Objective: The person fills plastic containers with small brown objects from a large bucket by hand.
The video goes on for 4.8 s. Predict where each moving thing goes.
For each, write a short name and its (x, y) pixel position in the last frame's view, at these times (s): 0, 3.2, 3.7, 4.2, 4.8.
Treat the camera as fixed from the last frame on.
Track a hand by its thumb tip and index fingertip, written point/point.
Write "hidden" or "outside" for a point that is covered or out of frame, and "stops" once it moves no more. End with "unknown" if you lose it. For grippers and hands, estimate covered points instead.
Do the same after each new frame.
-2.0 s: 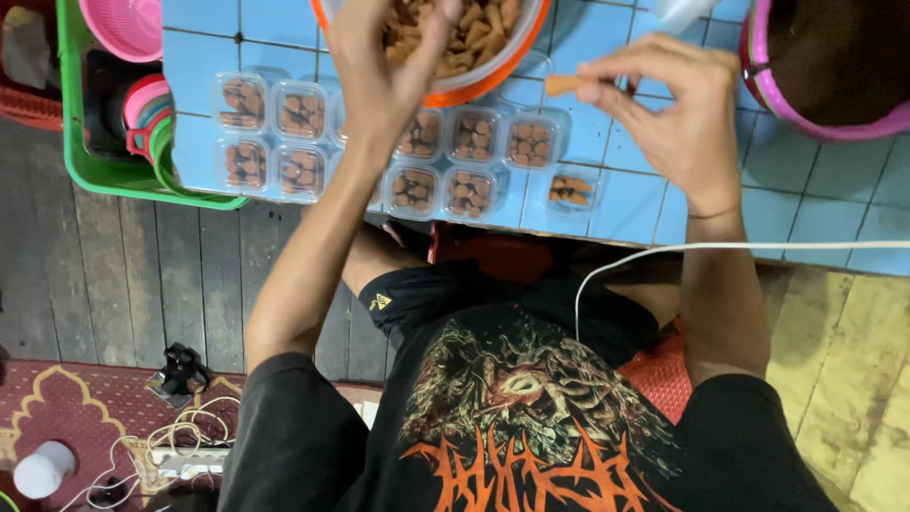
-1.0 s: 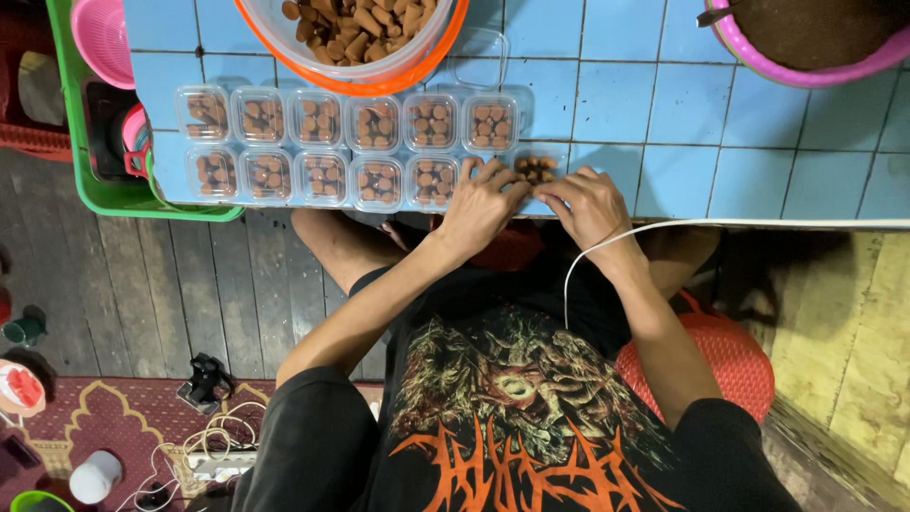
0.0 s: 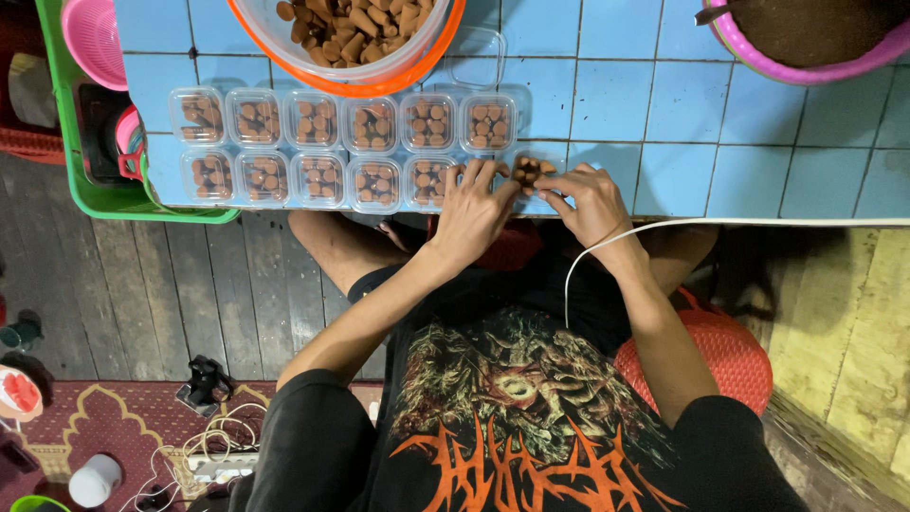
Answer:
left hand: (511, 194)/(511, 193) outside outside outside (427, 80)/(425, 79)

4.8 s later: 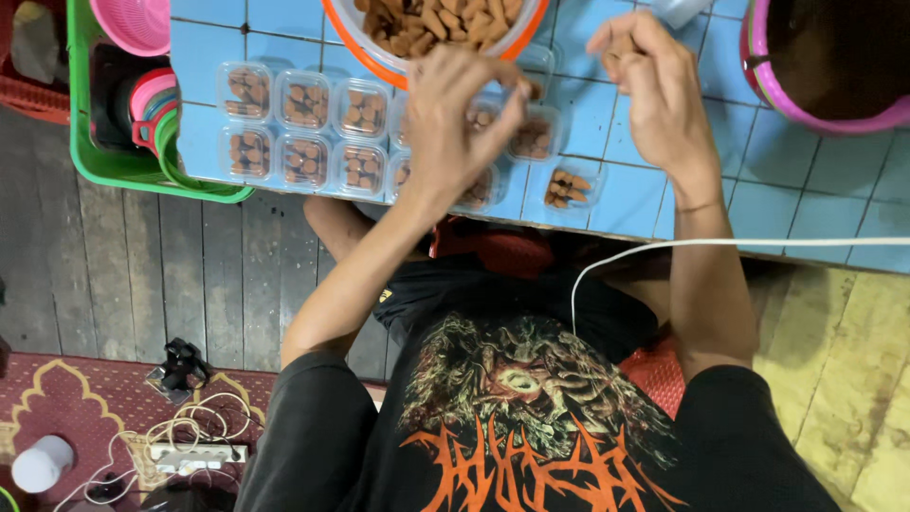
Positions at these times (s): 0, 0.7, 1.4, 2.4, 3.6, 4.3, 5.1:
small brown cone: (528, 88) (588, 186) (586, 198) hidden hidden hidden hidden
small brown cone: (619, 55) (638, 157) (631, 159) (579, 184) stops
left hand: (527, 89)/(520, 88) (591, 207)/(590, 200) (590, 222)/(583, 198) (573, 223)/(574, 161) (574, 224)/(566, 162) (420, 79)/(393, 41) (359, 4)/outside
right hand: (624, 56)/(590, 58) (652, 155)/(645, 148) (638, 166)/(630, 150) (588, 183)/(591, 181) (597, 183)/(597, 175) (578, 36)/(580, 45) unknown

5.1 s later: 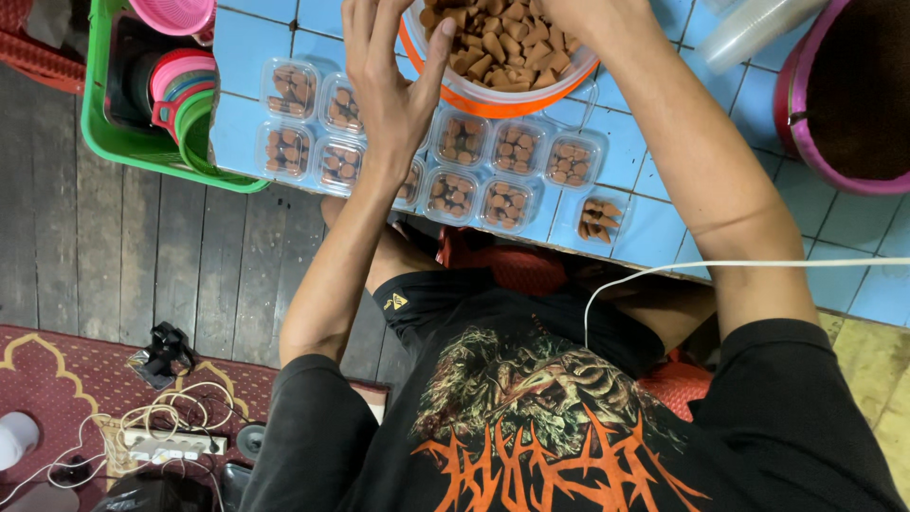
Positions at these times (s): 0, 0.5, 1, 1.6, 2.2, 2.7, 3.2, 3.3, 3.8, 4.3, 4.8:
small brown cone: hidden hidden (556, 52) (657, 161) (610, 205) stops
small brown cone: hidden hidden hidden (597, 179) (591, 201) stops
left hand: (445, 23)/outside (475, 25)/outside (565, 84)/(558, 54) (622, 198)/(629, 176) (611, 208)/(614, 205) (614, 213)/(613, 213) (605, 219)/(613, 212) (601, 226)/(601, 225) (598, 239)/(613, 227) (599, 245)/(617, 234) (590, 238)/(610, 220)

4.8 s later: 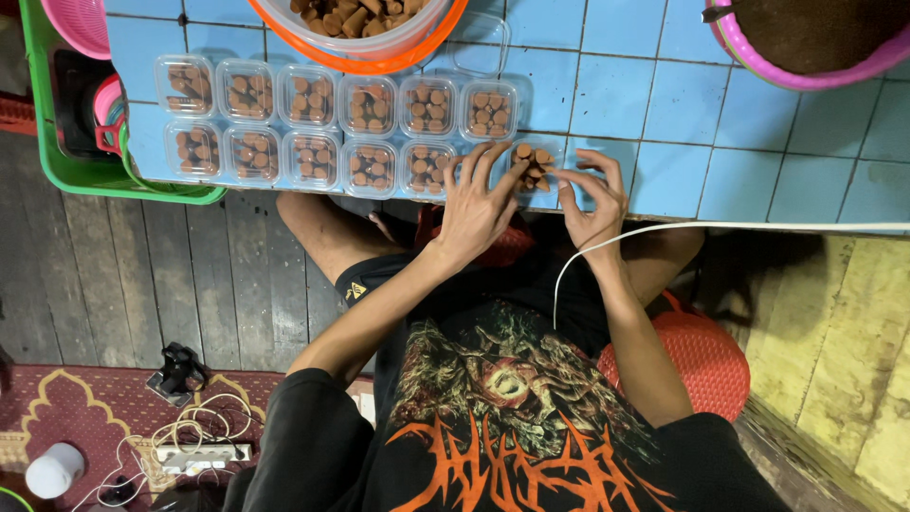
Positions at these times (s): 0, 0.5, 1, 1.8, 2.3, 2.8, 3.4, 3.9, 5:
left hand: (509, 190)/(524, 166) (519, 189)/(521, 169) (513, 194)/(513, 159) (297, 33)/(283, 6) outside outside outside outside outside
right hand: (563, 181)/(556, 169) (551, 185)/(535, 166) (551, 178)/(553, 159) outside outside outside outside outside outside

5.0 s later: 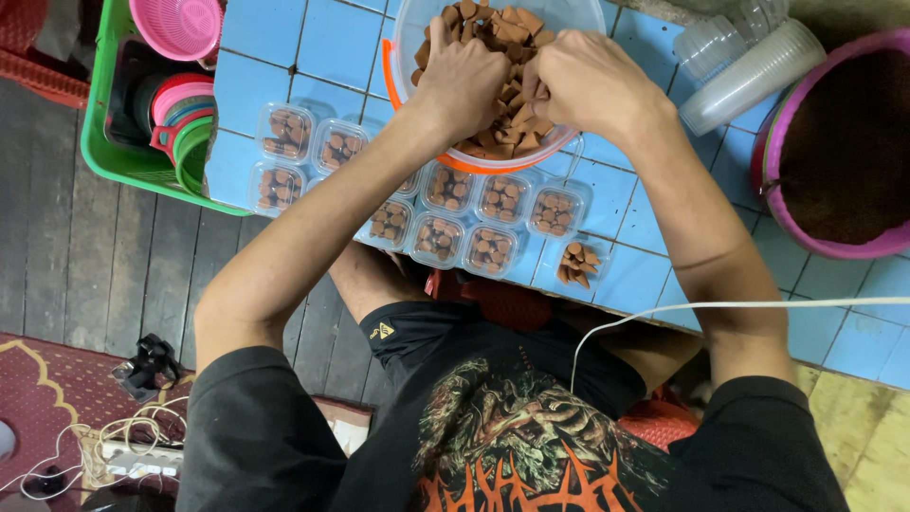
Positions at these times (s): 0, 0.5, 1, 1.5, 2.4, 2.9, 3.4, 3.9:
small brown cone: hidden hidden (521, 112) (572, 123) (618, 278) (606, 277) stops
small brown cone: hidden hidden (465, 77) (489, 128) (597, 269) (589, 264) (587, 262) (593, 272)
left hand: (477, 92)/(480, 95) (470, 50)/(466, 33) (452, 64)/(445, 65) (498, 129)/(492, 127) (596, 279)/(597, 272) (581, 273)/(583, 271) (582, 271)/(583, 270) (582, 273)/(592, 264)
right hand: (561, 96)/(544, 104) (546, 108)/(526, 96) (528, 122)/(527, 99) (576, 120)/(572, 113) (625, 284)/(634, 281) (602, 284)/(607, 283) (598, 279)/(603, 279) (617, 278)/(620, 270)

